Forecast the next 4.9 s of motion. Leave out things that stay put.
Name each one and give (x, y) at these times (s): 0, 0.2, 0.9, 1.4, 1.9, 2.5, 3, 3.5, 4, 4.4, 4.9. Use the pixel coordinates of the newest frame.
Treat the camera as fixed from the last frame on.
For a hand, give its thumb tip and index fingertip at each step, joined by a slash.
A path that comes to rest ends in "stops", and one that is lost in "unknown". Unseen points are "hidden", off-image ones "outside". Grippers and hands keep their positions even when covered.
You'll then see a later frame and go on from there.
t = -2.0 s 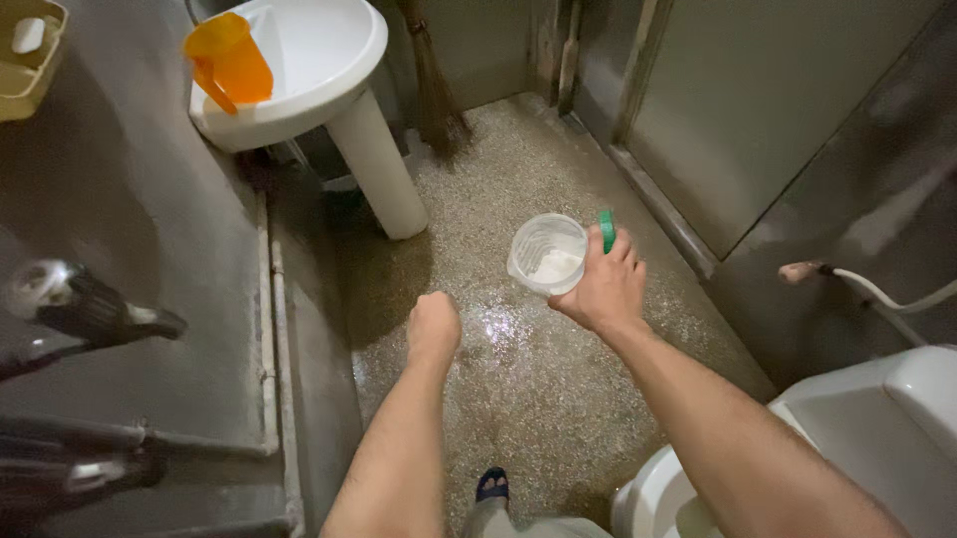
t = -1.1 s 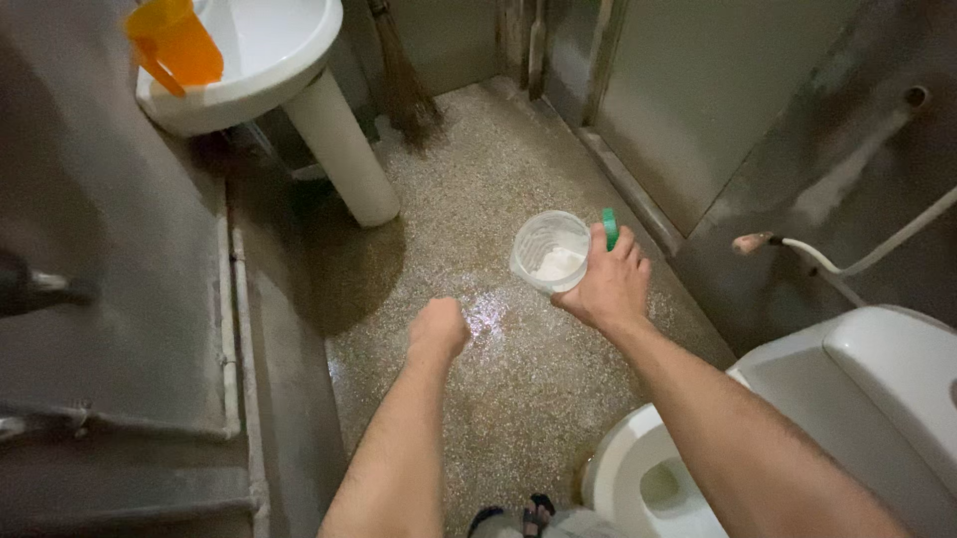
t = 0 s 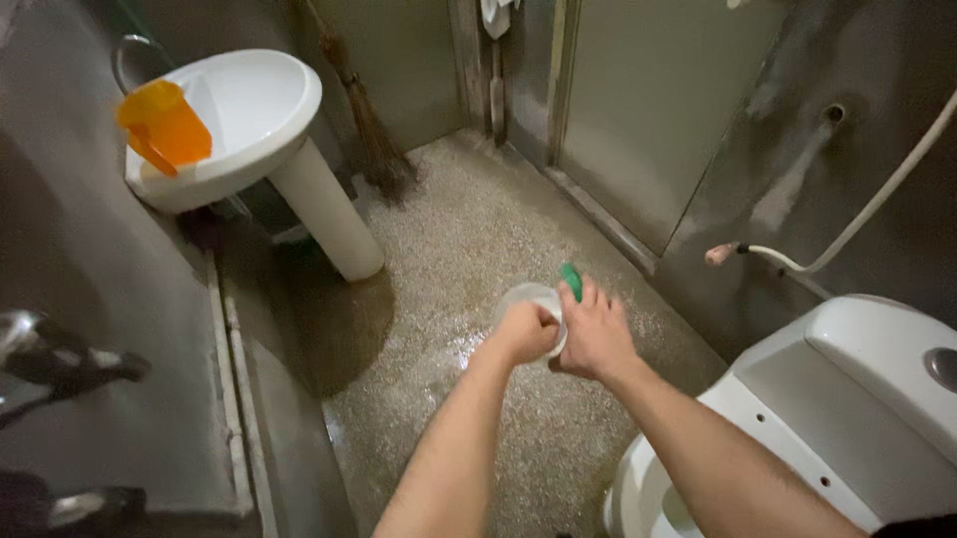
clear plastic jar of white powder: (531, 318) (516, 343) (467, 361) (521, 323) (590, 290) (663, 309) (726, 330) (823, 362) (939, 428) outside outside
green jar lid: (571, 281) (548, 295) (490, 301) (555, 278) (644, 272) (738, 305) (813, 334) (929, 377) outside outside outside
left hand: (554, 334)/(555, 332) (543, 350)/(542, 339) (530, 363)/(531, 356) (547, 332)/(548, 327) (569, 260)/(578, 256) (562, 275)/(566, 281) (587, 309)/(587, 306) (652, 348)/(647, 340) (754, 378)/(754, 379) (803, 426)/(820, 432) (882, 479)/(896, 478)
right hand: (555, 367)/(568, 282) (542, 381)/(544, 301) (503, 403)/(483, 315) (542, 351)/(548, 278) (579, 331)/(637, 269) (648, 345)/(729, 300) (703, 363)/(803, 326) (795, 399)/(917, 366) (904, 468)/outside outside outside

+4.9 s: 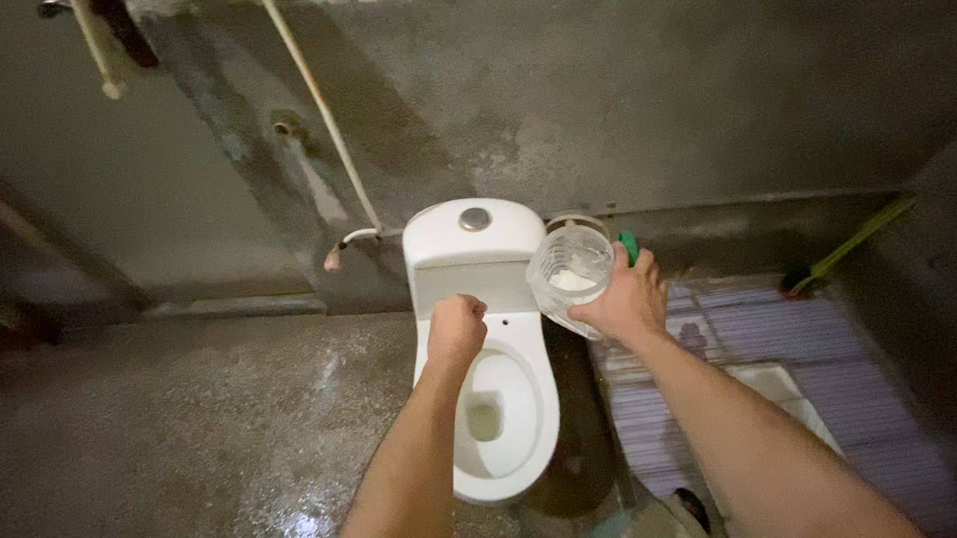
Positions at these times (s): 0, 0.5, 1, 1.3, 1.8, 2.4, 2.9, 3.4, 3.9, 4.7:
clear plastic jar of white powder: (571, 275) (660, 256) (718, 241) (735, 223) (785, 187) (900, 148) outside outside outside outside
green jar lid: (628, 247) (721, 229) (781, 218) (800, 202) (855, 163) outside outside outside outside outside
left hand: (476, 319)/(482, 309) (565, 280)/(570, 281) (638, 259)/(642, 255) (663, 247)/(665, 247) (672, 223)/(672, 228) (745, 192)/(741, 196) (820, 136)/(818, 145) (890, 110)/(887, 114) (899, 126)/(906, 130) outside
right hand: (574, 318)/(622, 243) (663, 290)/(711, 222) (714, 271)/(772, 217) (730, 251)/(786, 199) (784, 217)/(845, 163) (895, 184)/outside outside outside outside outside

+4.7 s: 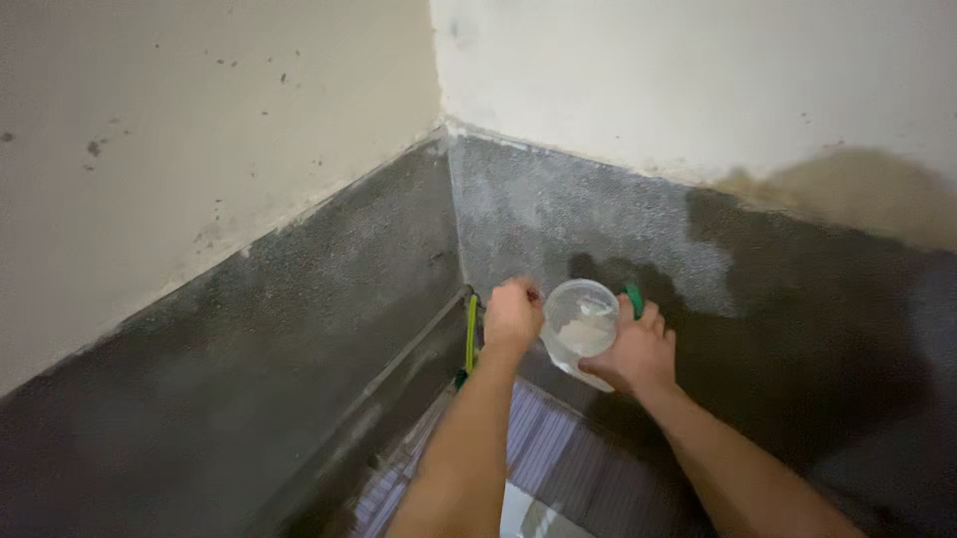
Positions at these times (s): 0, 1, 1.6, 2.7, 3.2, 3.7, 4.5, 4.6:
clear plastic jar of white powder: (580, 329) (499, 358) (429, 401) (451, 438) (482, 473) (445, 503) (459, 454) (466, 447)
green jar lid: (634, 299) (524, 300) (447, 337) (468, 380) (503, 409) (465, 434) (496, 397) (504, 390)
left hand: (532, 300)/(535, 293) (523, 361)/(523, 351) (453, 368)/(455, 356) (430, 423)/(433, 413) outside outside (375, 524)/(377, 519) (377, 500)/(380, 501)
right hand: (582, 369)/(626, 295) (541, 331)/(515, 303) (476, 369)/(441, 348) (486, 468)/(462, 383) (521, 507)/(496, 410) (488, 532)/(459, 436) (487, 504)/(489, 395) (490, 494)/(498, 386)

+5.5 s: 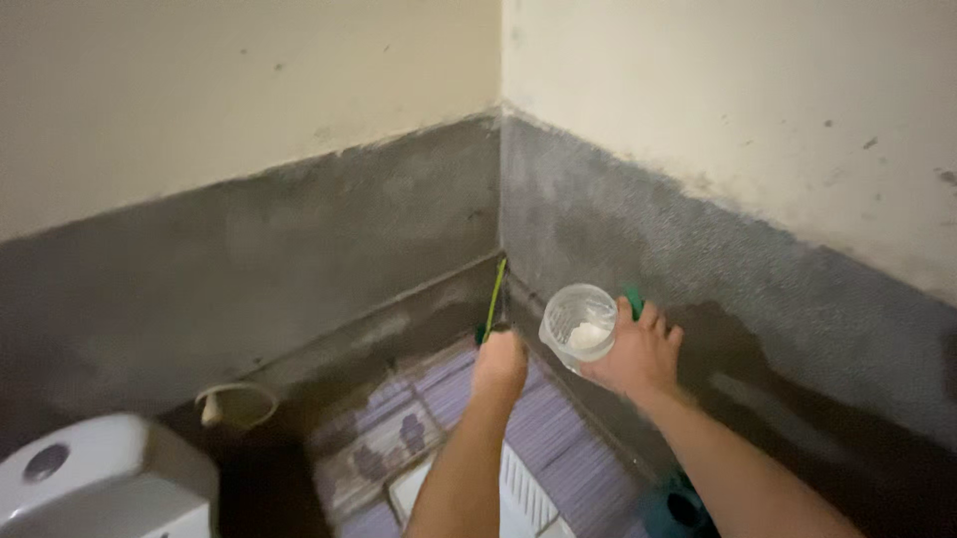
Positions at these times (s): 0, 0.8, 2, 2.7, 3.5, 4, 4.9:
clear plastic jar of white powder: (579, 329) (693, 314) (812, 390) (946, 441) outside outside outside
green jar lid: (634, 303) (758, 297) (929, 409) outside outside outside outside
left hand: (516, 348)/(515, 355) (638, 316)/(641, 317) (711, 356)/(711, 361) (844, 434)/(857, 438) outside outside outside
right hand: (583, 370)/(628, 299) (686, 352)/(753, 294) (786, 426)/(913, 400) (911, 476)/outside outside outside outside

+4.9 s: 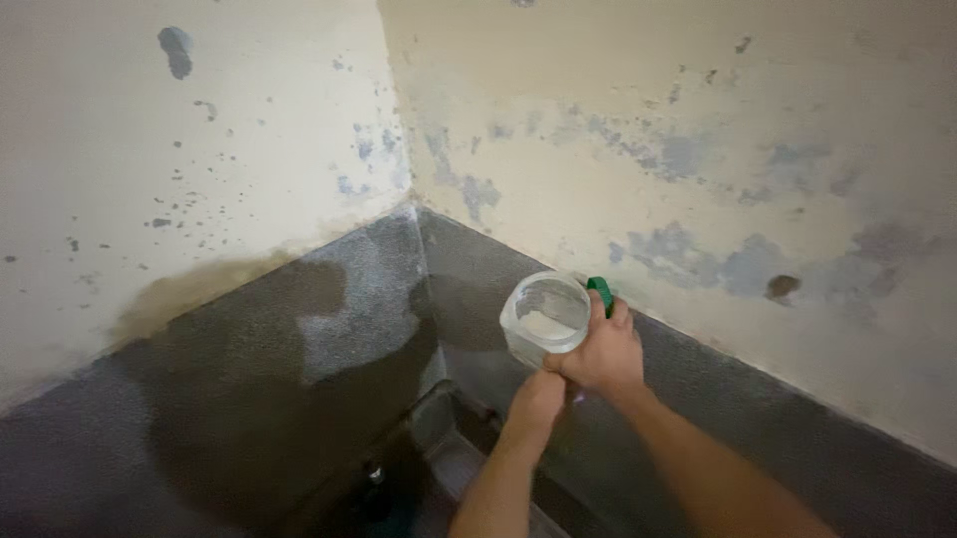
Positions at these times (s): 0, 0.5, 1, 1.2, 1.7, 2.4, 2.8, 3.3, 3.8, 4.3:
clear plastic jar of white powder: (544, 320) (550, 319) (580, 328) (596, 337) (631, 364) (632, 401) (636, 418) (681, 442) (749, 484) (837, 519)
green jar lid: (601, 294) (606, 291) (639, 301) (658, 307) (687, 327) (693, 366) (709, 377) (730, 373) (793, 417) (902, 446)
left hand: (563, 380)/(564, 389) (506, 363)/(503, 362) (533, 356)/(533, 341) (567, 368)/(545, 340) (627, 382)/(593, 308) (629, 408)/(596, 341) (640, 425)/(601, 351) (687, 456)/(642, 371) (768, 490)/(723, 400) (856, 527)/(834, 443)
right hand: (549, 361)/(599, 289) (554, 358)/(604, 288) (584, 369)/(637, 296) (603, 374)/(655, 302) (651, 396)/(669, 318) (662, 415)/(675, 352) (692, 410)/(699, 352) (755, 408)/(734, 344) (789, 448)/(784, 406) (860, 441)/(904, 422)

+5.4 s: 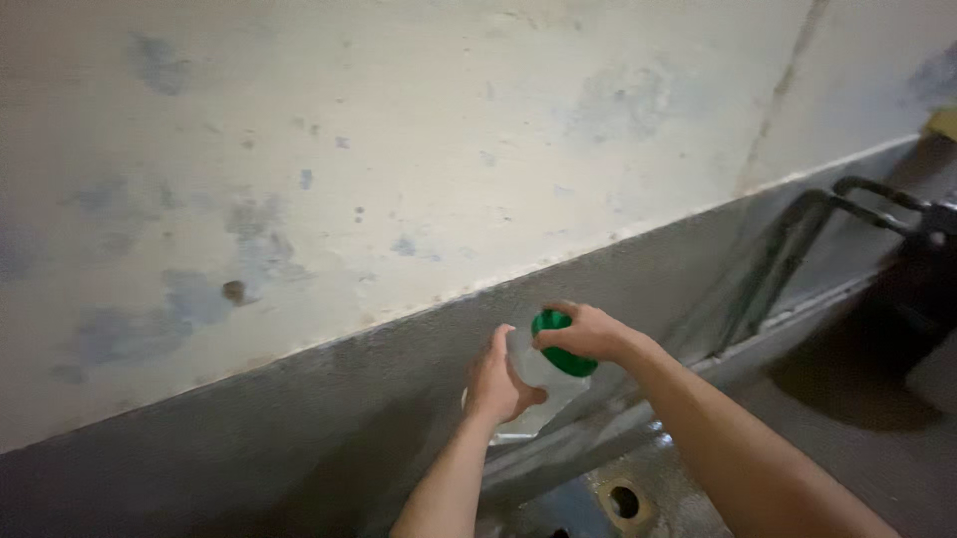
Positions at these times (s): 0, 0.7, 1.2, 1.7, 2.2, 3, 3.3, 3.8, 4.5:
clear plastic jar of white powder: (531, 381) (575, 367) (600, 358) (620, 348) (670, 357) (734, 368) (732, 367) (766, 346) (922, 345)
green jar lid: (564, 342) (614, 341) (643, 334) (668, 331) (693, 326) (765, 332) (761, 330) (794, 308) (948, 319)
left hand: (544, 395)/(510, 327) (590, 390)/(559, 318) (617, 379)/(589, 313) (638, 370)/(615, 306) (676, 375)/(638, 311) (737, 378)/(719, 311) (727, 374)/(713, 309) (763, 351)/(741, 291) (914, 348)/(889, 312)
right hand: (541, 347)/(546, 307) (598, 349)/(597, 308) (628, 347)/(619, 299) (660, 346)/(655, 301) (707, 380)/(717, 313) (760, 388)/(787, 334) (758, 383)/(793, 335) (796, 359)/(816, 319) (953, 358)/(951, 331)

